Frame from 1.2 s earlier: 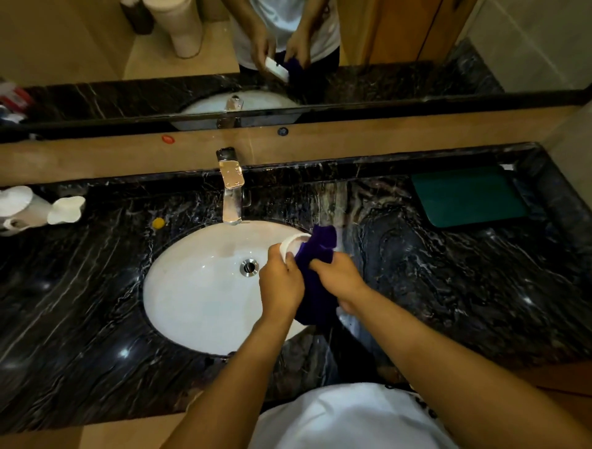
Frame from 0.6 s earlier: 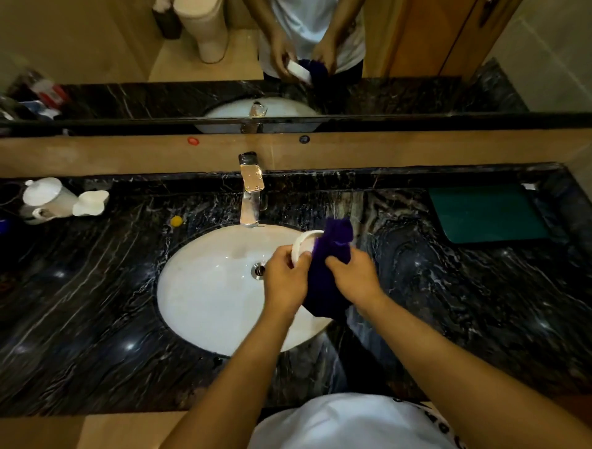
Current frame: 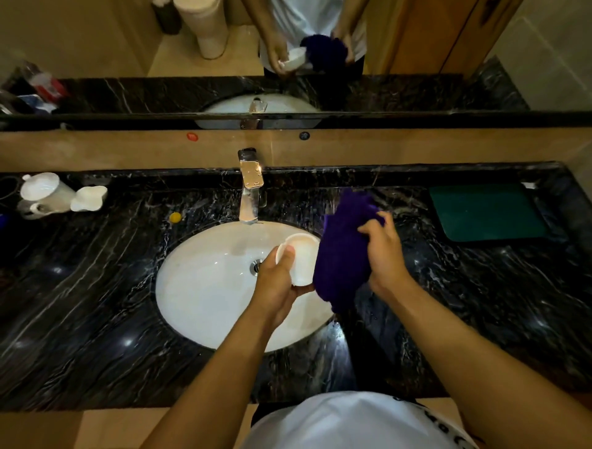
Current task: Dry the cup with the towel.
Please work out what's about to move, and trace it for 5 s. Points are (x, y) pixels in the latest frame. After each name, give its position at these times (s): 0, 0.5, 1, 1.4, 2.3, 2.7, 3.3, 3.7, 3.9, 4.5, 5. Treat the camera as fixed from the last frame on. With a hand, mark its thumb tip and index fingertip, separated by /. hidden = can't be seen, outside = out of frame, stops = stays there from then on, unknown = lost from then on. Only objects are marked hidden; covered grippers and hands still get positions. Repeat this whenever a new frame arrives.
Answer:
small white ceramic cup (ashtray): (302, 258) (312, 261) (314, 248) (317, 250) (321, 245) (323, 245) (320, 235) (334, 246) (321, 241) (316, 249) (317, 261)
dark purple towel: (344, 250) (332, 256) (332, 240) (330, 237) (348, 228) (338, 217) (345, 214) (344, 213) (351, 226) (339, 230) (333, 256)
left hand: (288, 248)/(297, 244) (301, 240)/(308, 242) (298, 232)/(304, 237) (304, 227)/(307, 232) (308, 241)/(326, 259) (311, 241)/(327, 249) (314, 242)/(336, 264) (317, 230)/(332, 240) (307, 241)/(322, 243) (310, 227)/(329, 225) (306, 229)/(334, 241)
right hand: (360, 227)/(360, 214) (332, 231)/(320, 232) (337, 220)/(323, 224) (329, 221)/(318, 223) (330, 238)/(337, 223) (325, 239)/(328, 221) (330, 239)/(337, 210) (333, 227)/(337, 210) (332, 237)/(346, 219) (322, 248)/(326, 232) (328, 278)/(335, 278)

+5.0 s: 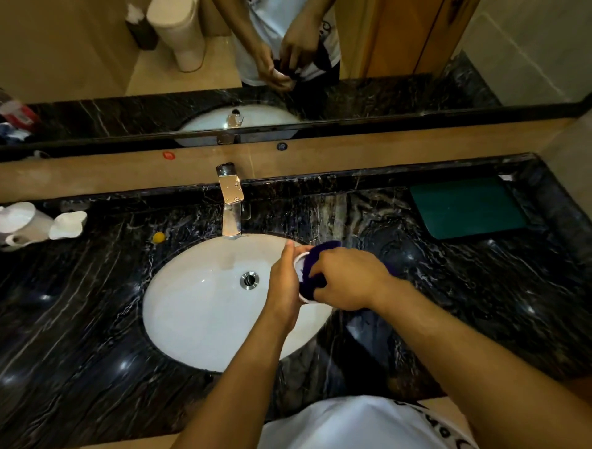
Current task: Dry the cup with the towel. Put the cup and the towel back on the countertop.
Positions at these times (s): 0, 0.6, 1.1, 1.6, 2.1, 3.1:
small white ceramic cup (ashtray): (302, 273) (308, 274) (355, 249) (448, 203) (450, 200) (444, 209)
dark purple towel: (317, 267) (328, 279) (408, 238) (498, 195) (501, 189) (506, 197)
left hand: (289, 241)/(317, 251) (298, 243)/(321, 252) (360, 249)/(360, 232) (445, 200)/(437, 200) (443, 198)/(435, 195) (432, 202)/(427, 202)
right hand: (312, 290)/(320, 289) (319, 283)/(318, 283) (433, 220)/(426, 212) (502, 192)/(518, 176) (495, 188)/(497, 182) (463, 205)/(454, 204)

